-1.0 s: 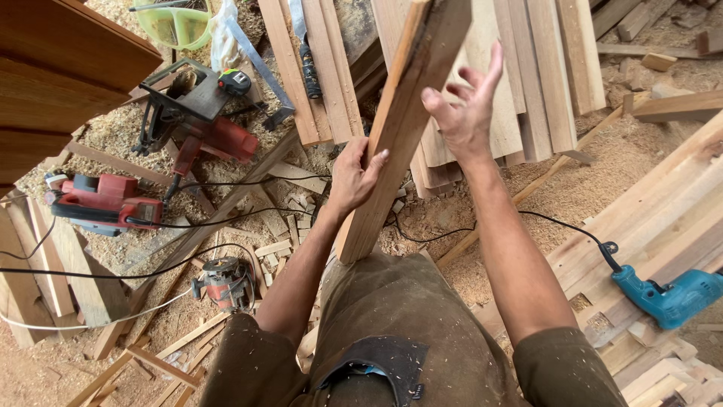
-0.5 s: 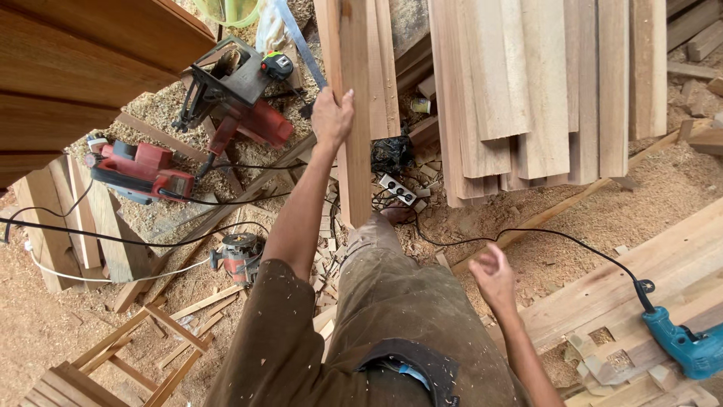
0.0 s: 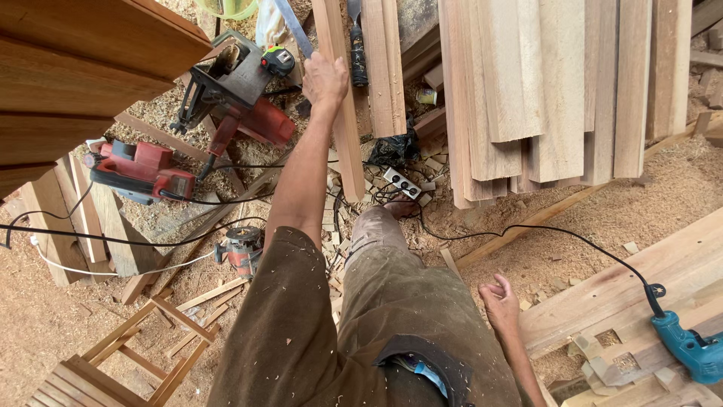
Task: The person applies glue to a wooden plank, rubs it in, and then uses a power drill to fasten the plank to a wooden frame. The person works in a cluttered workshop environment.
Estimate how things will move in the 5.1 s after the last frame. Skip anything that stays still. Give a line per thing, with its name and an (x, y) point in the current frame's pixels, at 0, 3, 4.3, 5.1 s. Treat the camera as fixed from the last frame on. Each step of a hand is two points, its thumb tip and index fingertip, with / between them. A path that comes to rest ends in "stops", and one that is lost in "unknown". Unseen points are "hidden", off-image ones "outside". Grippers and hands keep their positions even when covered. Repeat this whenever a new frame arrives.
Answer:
long wooden plank: (336, 79) (323, 49) hidden hidden
left hand: (340, 59)/(324, 63) outside (513, 312)/(538, 297) outside
right hand: (480, 287)/(496, 274) (470, 327)/(485, 321) outside outside

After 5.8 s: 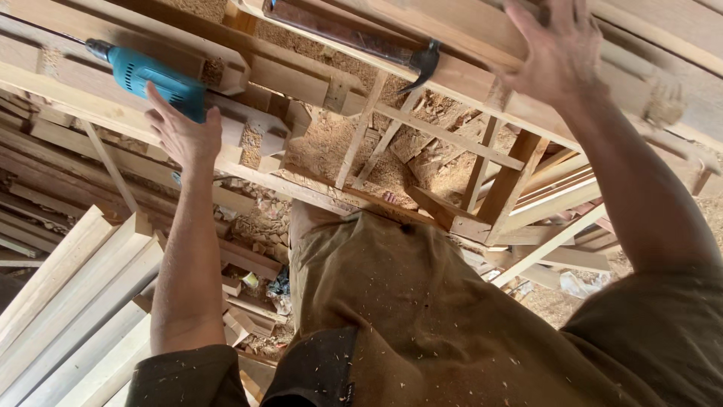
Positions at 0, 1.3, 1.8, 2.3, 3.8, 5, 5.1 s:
teal power drill: (160, 88) (228, 184) (339, 225) (343, 217) (361, 205) stops
short notched wooden plank: (525, 45) (452, 194) stops
left hand: (215, 118)/(145, 82) (237, 232)/(214, 192) (330, 271)/(314, 214) (339, 263)/(317, 208) (358, 249)/(338, 196) (353, 258)/(328, 201) (353, 257)/(329, 201)
right hand: (497, 71)/(513, 6) (392, 210)/(408, 156) (380, 204)/(397, 154) (381, 205)/(398, 156) (386, 214)/(400, 161) (385, 205)/(400, 161) (384, 204)/(400, 160)

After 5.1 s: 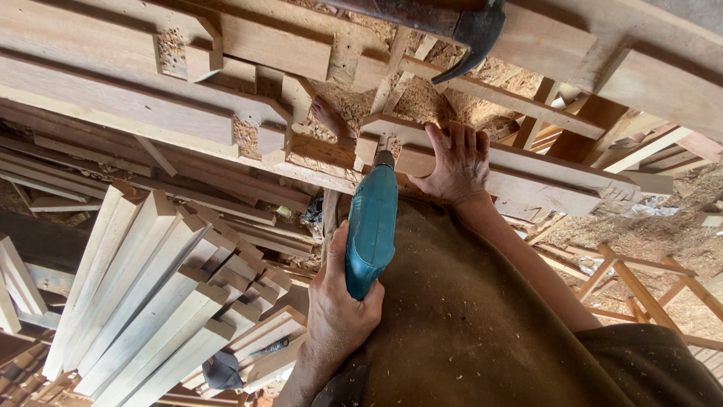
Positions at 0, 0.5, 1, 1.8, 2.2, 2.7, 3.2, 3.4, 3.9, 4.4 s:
teal power drill: (373, 226) (373, 225) (376, 217) (381, 205) (380, 206) (380, 208) (379, 201) (378, 200) (377, 195) (350, 247)
left hand: (373, 281)/(341, 220) (373, 281)/(343, 219) (375, 271)/(348, 208) (381, 257)/(354, 197) (378, 259)/(351, 199) (378, 260)/(349, 199) (377, 250)/(354, 189) (375, 249)/(354, 188) (373, 239)/(353, 182) (344, 295)/(324, 235)
right hand: (410, 174)/(429, 124) (410, 174)/(429, 124) (411, 179)/(429, 123) (407, 180)/(429, 122) (409, 171)/(430, 122) (410, 175)/(429, 122) (409, 180)/(428, 122) (410, 176)/(427, 120) (409, 173)/(428, 120) (396, 170)/(422, 115)

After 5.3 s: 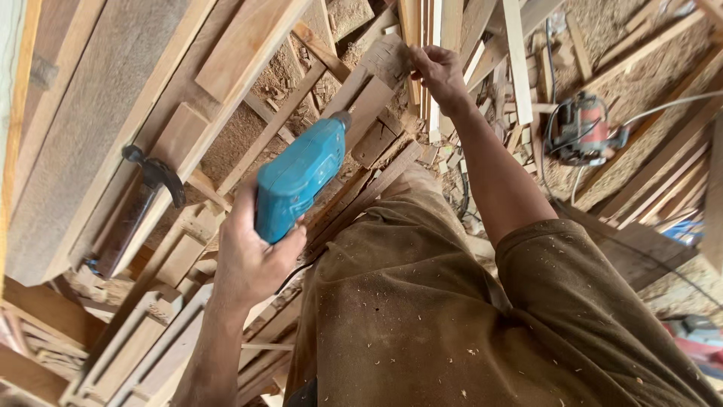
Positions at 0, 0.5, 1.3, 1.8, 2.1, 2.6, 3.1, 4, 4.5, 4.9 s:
teal power drill: (300, 175) (339, 153) (347, 148) (354, 126) (356, 132) (357, 131) (366, 114) (347, 94) (347, 91) (355, 95)
short notched wooden plank: (337, 127) (326, 161) (314, 173) (320, 156) (322, 155) (321, 155) (329, 156) (338, 144) stops
left hand: (300, 227)/(280, 172) (327, 194)/(321, 141) (334, 180)/(337, 129) (336, 166)/(336, 118) (339, 170)/(339, 118) (341, 169)/(343, 113) (352, 149)/(346, 98) (331, 135)/(322, 78) (331, 131)/(323, 79) (339, 131)/(330, 85)
right hand: (414, 49)/(409, 63) (378, 94)/(376, 91) (380, 90)/(379, 95) (391, 76)/(383, 83) (387, 78)/(385, 81) (385, 79)/(384, 85) (384, 76)/(391, 70) (385, 73)/(385, 79) stops

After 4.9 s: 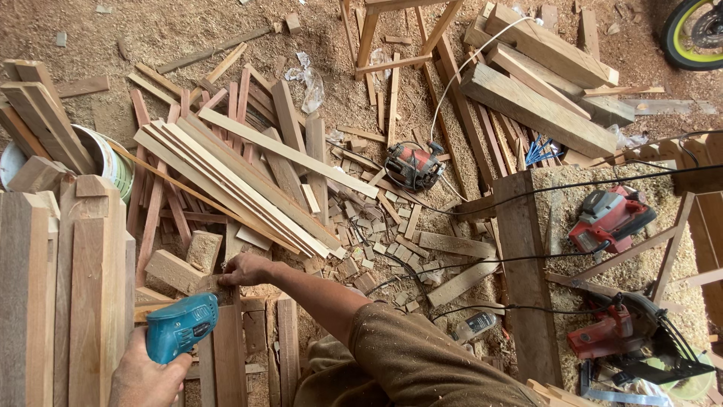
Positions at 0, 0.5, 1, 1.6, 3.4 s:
short notched wooden plank: (228, 350) (226, 351) (233, 366) stops
left hand: (185, 357)/(163, 335) (180, 362)/(153, 338) (190, 350)/(165, 330) (194, 351)/(172, 327) (204, 333)/(175, 304)

